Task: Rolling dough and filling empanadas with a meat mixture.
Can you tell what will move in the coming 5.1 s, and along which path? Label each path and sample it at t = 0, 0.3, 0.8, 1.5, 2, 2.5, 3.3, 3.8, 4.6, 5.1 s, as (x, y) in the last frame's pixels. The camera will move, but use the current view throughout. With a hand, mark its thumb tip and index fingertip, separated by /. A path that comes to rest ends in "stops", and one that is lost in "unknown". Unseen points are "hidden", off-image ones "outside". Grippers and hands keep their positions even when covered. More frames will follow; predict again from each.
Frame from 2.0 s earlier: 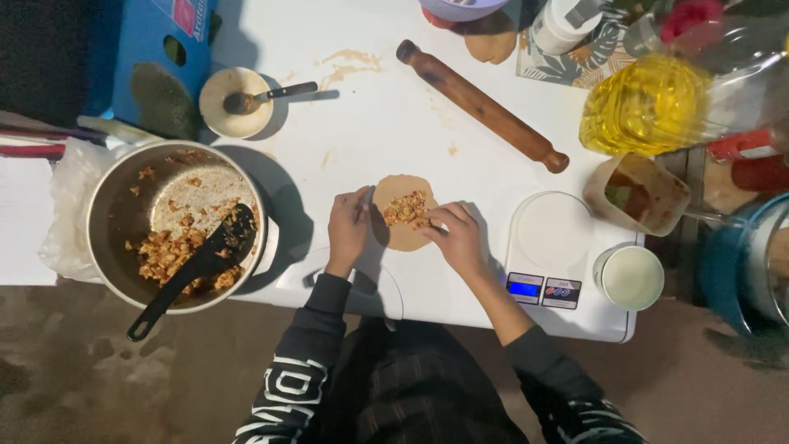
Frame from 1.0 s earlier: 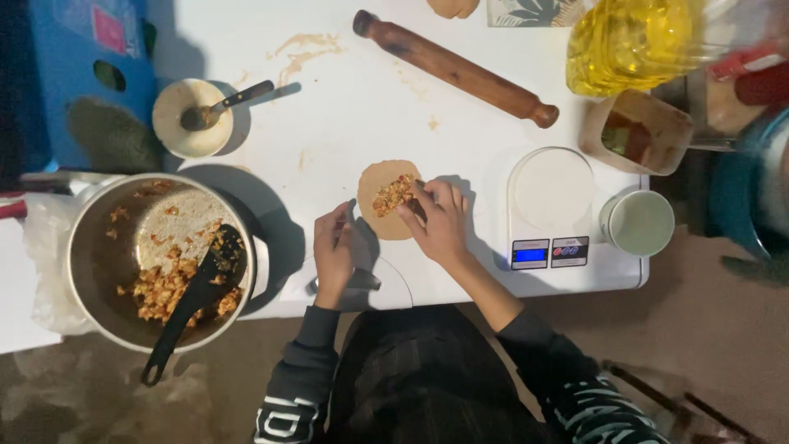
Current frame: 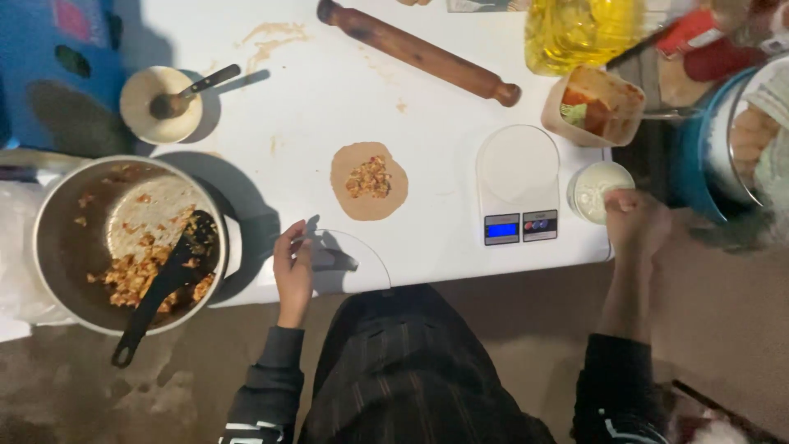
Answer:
empanada dough with meat filling: (369, 180) (369, 180) (369, 180) (369, 180) (369, 180) (369, 180) (363, 188) (362, 187) (364, 192) (365, 204)
left hand: (307, 245)/(301, 225) (296, 251)/(291, 233) (294, 271)/(294, 252) (300, 257)/(300, 239) (295, 257)/(292, 235) (326, 174)/(327, 148) (338, 162)/(336, 164) (341, 170)/(341, 165) (348, 179)/(348, 167) (356, 235)/(368, 219)
right hand: (613, 200)/(617, 196) (554, 201)/(548, 201) (361, 237)/(349, 209) (395, 218)/(398, 201) (391, 179)/(407, 173) (392, 173)/(392, 164) (380, 159)/(373, 149) (366, 196)/(366, 186) (374, 166)/(356, 152) (399, 215)/(386, 208)

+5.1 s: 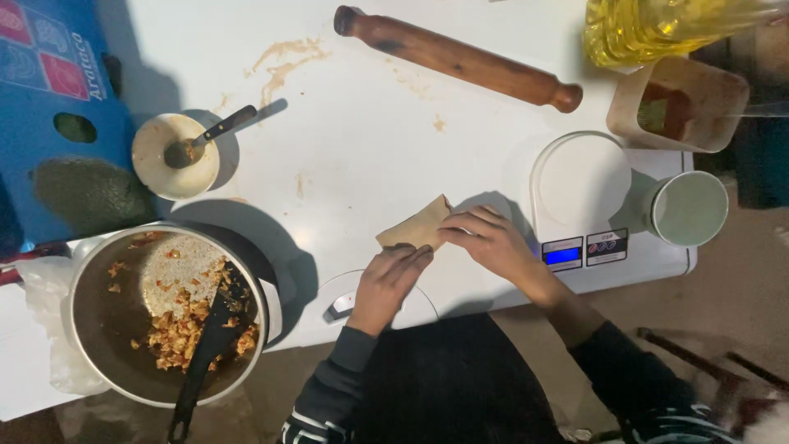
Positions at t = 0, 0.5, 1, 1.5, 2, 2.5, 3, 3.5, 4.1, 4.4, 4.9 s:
left hand: (413, 269)/(425, 251) (412, 270)/(422, 255) (395, 281)/(407, 258) (390, 240)/(380, 239) (387, 243)/(377, 241) (386, 243)/(363, 241) (372, 250)/(359, 240) (364, 251)/(358, 236) (371, 255)/(367, 232) (374, 259)/(368, 236) (372, 264)/(365, 240)
right hand: (455, 238)/(441, 232) (448, 245)/(437, 235) (435, 261)/(420, 247) (426, 266)/(407, 244) (416, 265)/(398, 242) (410, 268)/(395, 244) (393, 271)/(386, 236) (388, 266)/(388, 232) (429, 274)/(422, 250) (420, 279)/(438, 242) (434, 258)/(452, 219)

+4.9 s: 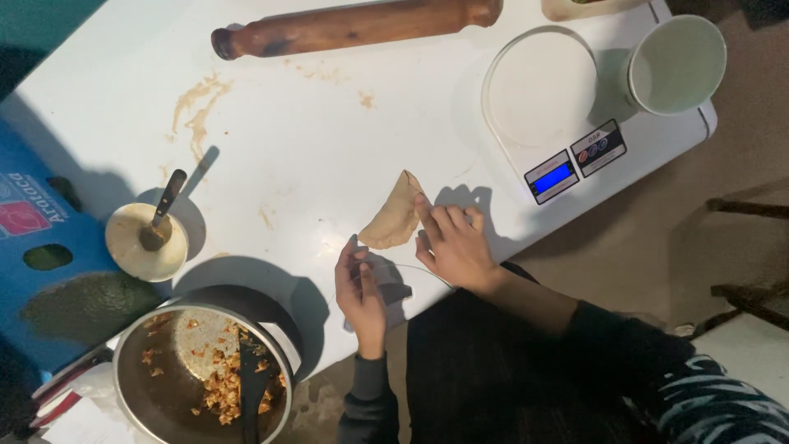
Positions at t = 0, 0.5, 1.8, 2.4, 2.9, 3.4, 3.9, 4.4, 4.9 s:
empanada dough with meat filling: (394, 215) (394, 215) (394, 215) (394, 215) (394, 215) (394, 215) (380, 219) (375, 224) (376, 211)
left hand: (364, 267)/(350, 245) (361, 268)/(348, 241) (355, 265)/(337, 235) (352, 273)/(333, 240) (356, 264)/(335, 234) (351, 271)/(328, 243) (356, 248)/(347, 219) (362, 250)/(356, 216) (358, 243)/(347, 223)
right hand: (421, 240)/(421, 195) (436, 224)/(422, 182) (428, 244)/(408, 202) (396, 259)/(386, 215) (418, 244)/(415, 193) (430, 225)/(420, 177) (409, 209)/(377, 190) (395, 232)/(361, 207) (388, 230)/(363, 221)

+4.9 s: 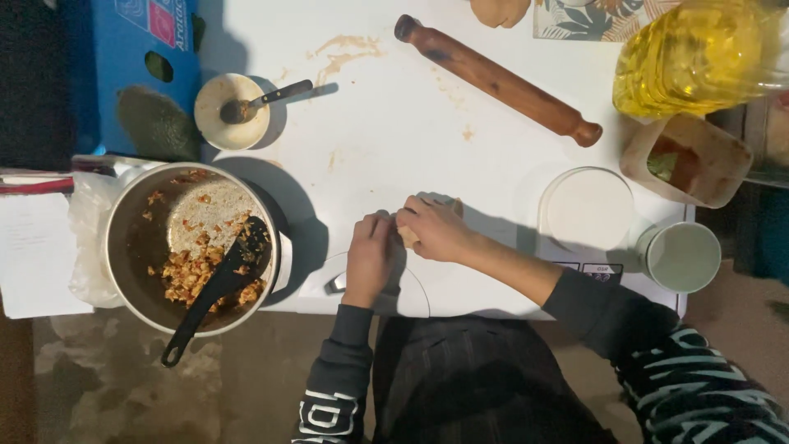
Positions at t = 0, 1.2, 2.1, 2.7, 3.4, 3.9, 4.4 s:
empanada dough with meat filling: (424, 223) (435, 235) (459, 201) (439, 205) (442, 243) (424, 249) (443, 265)
left hand: (388, 240)/(391, 219) (428, 255)/(399, 226) (440, 238)/(435, 211) (395, 216)/(412, 204) (442, 265)/(396, 158) (383, 224)/(429, 209) (408, 234)/(436, 209)
right hand: (414, 245)/(401, 226) (451, 245)/(426, 249) (475, 225)/(442, 205) (452, 210)/(445, 191) (456, 252)/(452, 212) (434, 267)/(439, 229) (422, 204)/(419, 196)

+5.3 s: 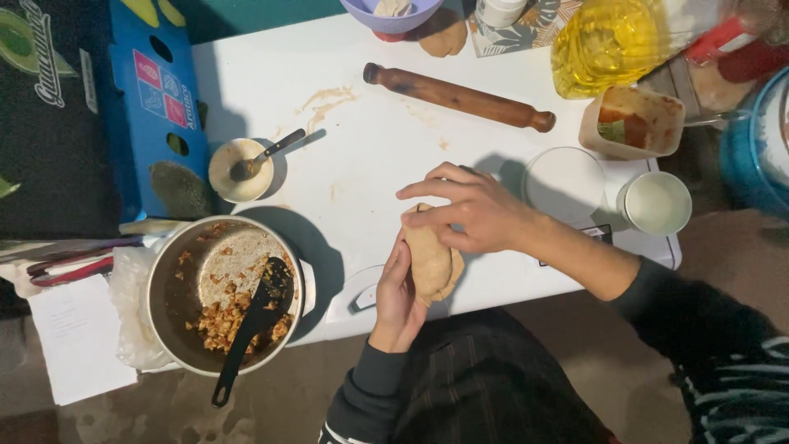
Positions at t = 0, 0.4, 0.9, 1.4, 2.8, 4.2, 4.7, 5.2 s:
empanada dough with meat filling: (433, 254) (429, 251) (424, 254) (419, 255) (400, 246) (389, 233) (380, 227) (380, 222)
left hand: (398, 242)/(419, 216) (398, 244)/(415, 217) (392, 243)/(409, 217) (391, 242)/(403, 212) (371, 238)/(376, 200) (356, 233)/(370, 194) (352, 236)/(368, 194) (351, 238)/(367, 195)
right hand: (441, 231)/(407, 223) (419, 212)/(415, 203) (436, 229)/(413, 220) (434, 229)/(415, 218) (422, 225)/(411, 213) (395, 315)/(399, 237) (384, 328)/(392, 231) (379, 329)/(383, 230)

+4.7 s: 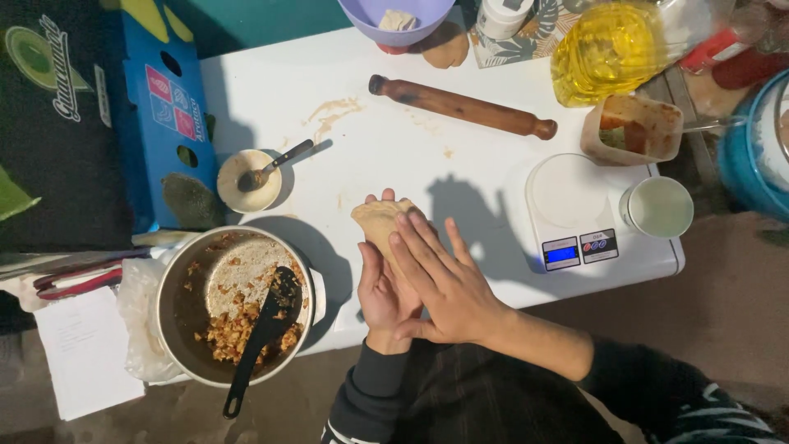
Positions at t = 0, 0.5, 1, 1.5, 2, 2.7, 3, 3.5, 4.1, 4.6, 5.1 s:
empanada dough with meat filling: (387, 232) (387, 227) (388, 228) (387, 237) (397, 253) (399, 264) (395, 265) (393, 260) (404, 245) (408, 248) (399, 255)
left hand: (360, 242)/(374, 200) (359, 243)/(374, 200) (352, 244)/(366, 201) (345, 246)/(348, 200) (355, 257)/(361, 208) (357, 264)/(362, 216) (351, 267)/(363, 215) (351, 263)/(359, 212) (378, 266)/(374, 208) (367, 262)/(375, 216) (357, 278)/(363, 218)
right hand: (394, 332)/(399, 235) (389, 334)/(390, 235) (398, 358)/(390, 258) (449, 253)/(436, 230) (410, 229)/(404, 212) (422, 243)/(415, 229) (443, 261)/(421, 242) (416, 259)/(406, 224) (413, 272)/(407, 238) (424, 261)/(423, 224) (425, 251)/(413, 227)

